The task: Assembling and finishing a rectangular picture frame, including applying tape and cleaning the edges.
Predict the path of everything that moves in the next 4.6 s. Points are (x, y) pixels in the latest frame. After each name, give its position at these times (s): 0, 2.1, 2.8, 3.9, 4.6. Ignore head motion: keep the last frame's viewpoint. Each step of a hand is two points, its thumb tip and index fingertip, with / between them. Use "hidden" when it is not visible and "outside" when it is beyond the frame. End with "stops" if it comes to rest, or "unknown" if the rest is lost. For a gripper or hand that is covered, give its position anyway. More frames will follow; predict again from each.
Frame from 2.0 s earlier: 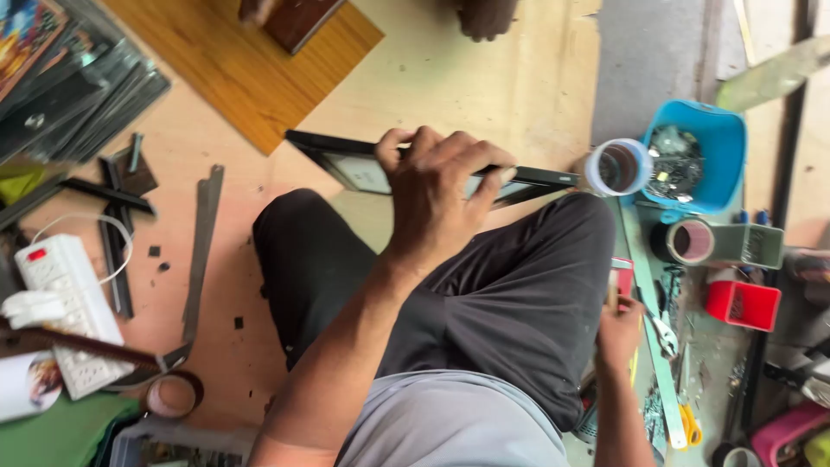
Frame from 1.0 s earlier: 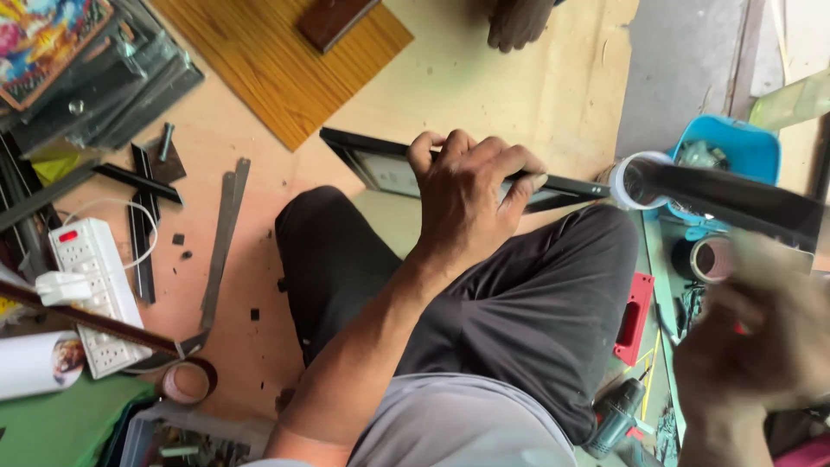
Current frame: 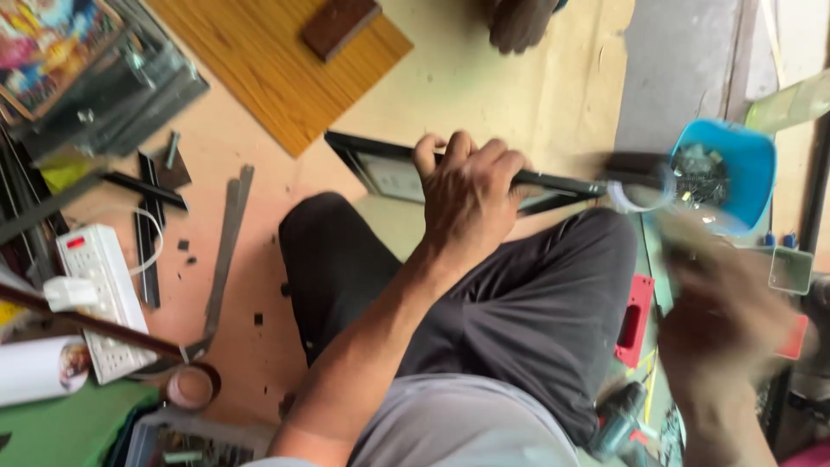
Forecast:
black picture frame with certificate: (456, 174) (481, 199) (482, 189) (483, 195) (491, 196)
left hand: (534, 186)/(523, 171) (430, 128)/(424, 135) (396, 122)/(406, 81) (478, 186)/(457, 163) (486, 188)/(471, 167)
right hand: (649, 263)/(640, 224) (650, 281)/(662, 281) (629, 190)/(632, 191) (684, 192)/(692, 192) (549, 155)/(545, 145)

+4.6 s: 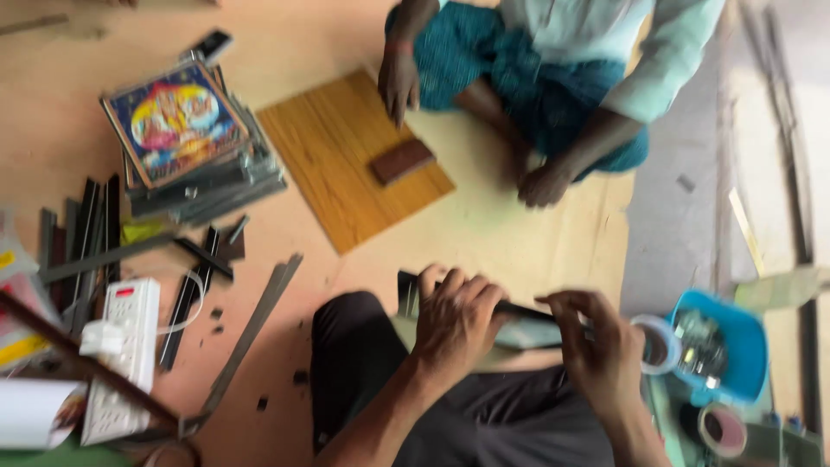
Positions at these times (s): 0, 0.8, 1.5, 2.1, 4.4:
left hand: (513, 317)/(502, 299) (512, 316)/(506, 301) (516, 313)/(509, 290) (518, 311)/(514, 306) (514, 314)/(514, 311)
right hand: (564, 299)/(561, 291) (535, 312)/(532, 306) (518, 318)/(527, 292) (528, 331)/(544, 274) outside

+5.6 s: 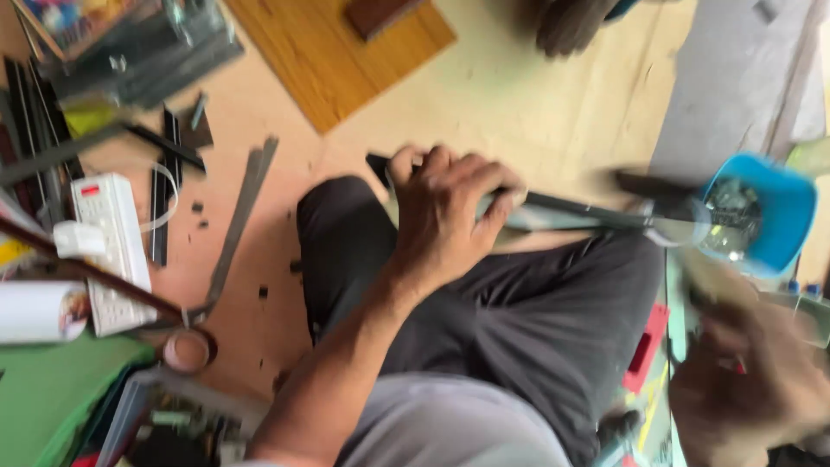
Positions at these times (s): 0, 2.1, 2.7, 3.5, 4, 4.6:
black picture frame with certificate: (519, 210) (530, 223) (536, 214) (535, 210) (554, 215) (549, 226)
left hand: (515, 195)/(513, 189) (513, 183)/(514, 182) (532, 188)/(513, 192) (524, 214)/(513, 187) (546, 204)/(534, 180) (458, 199)/(443, 176)
right hand: (684, 311)/(681, 285) (672, 295)/(689, 284) (646, 218)/(650, 220) (679, 228)/(676, 220) (680, 224)/(675, 228) (681, 231)/(689, 227)

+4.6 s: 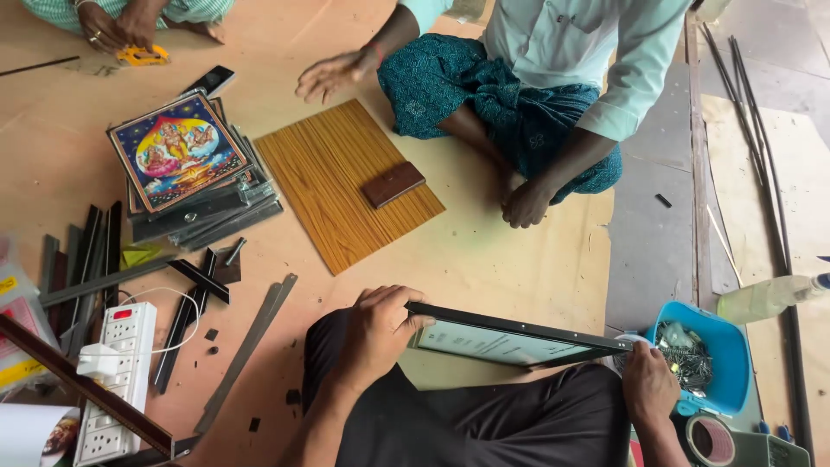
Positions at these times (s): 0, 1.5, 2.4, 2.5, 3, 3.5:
left hand: (434, 319)/(422, 301) (438, 309)/(439, 307) (447, 315)/(449, 306) stops
right hand: (631, 351)/(636, 347) (460, 310)/(460, 307) (460, 318)/(452, 294) (458, 317)/(454, 288) (478, 335)/(486, 293) (497, 336)/(509, 310)

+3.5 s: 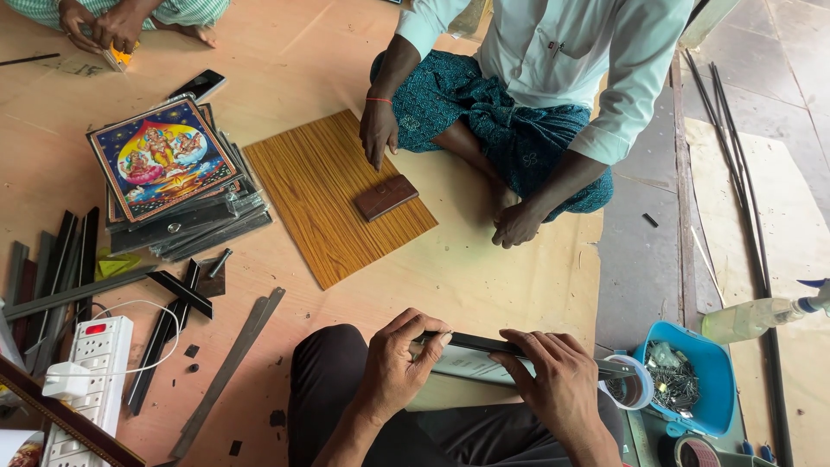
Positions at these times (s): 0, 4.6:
black picture frame with certificate: (503, 359) (513, 374)
right hand: (494, 360)/(505, 334) (656, 456)/(658, 431)

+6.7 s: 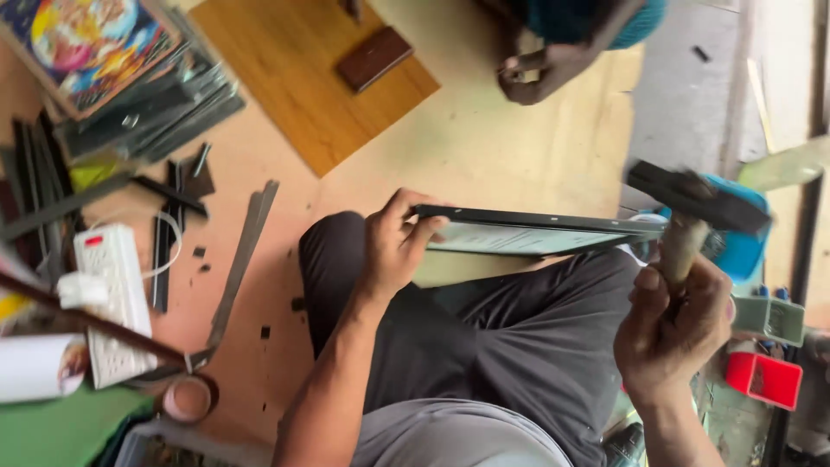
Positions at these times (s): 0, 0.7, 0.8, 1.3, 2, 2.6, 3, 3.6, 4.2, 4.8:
black picture frame with certificate: (534, 233) (530, 236) (543, 264) (525, 221) (530, 207) (524, 214) (523, 219) (526, 221) (535, 216) (512, 224)
hammer with wooden handle: (685, 233) (620, 381) (619, 390) hidden hidden hidden hidden hidden hidden hidden
left hand: (444, 212)/(439, 202) (458, 224)/(441, 193) (491, 256)/(470, 207) (660, 202)/(670, 180) (425, 171)/(424, 170) (387, 161)/(406, 182) (386, 166)/(405, 186) (556, 215)/(553, 201) (444, 194)/(430, 174) (387, 178)/(410, 188)
right hand: (652, 268)/(671, 259) (614, 396)/(621, 385) (615, 380)/(622, 369) (583, 320)/(621, 297) (591, 318)/(628, 293) (449, 231)/(483, 164) (581, 225)/(625, 175) (577, 280)/(602, 255) stops

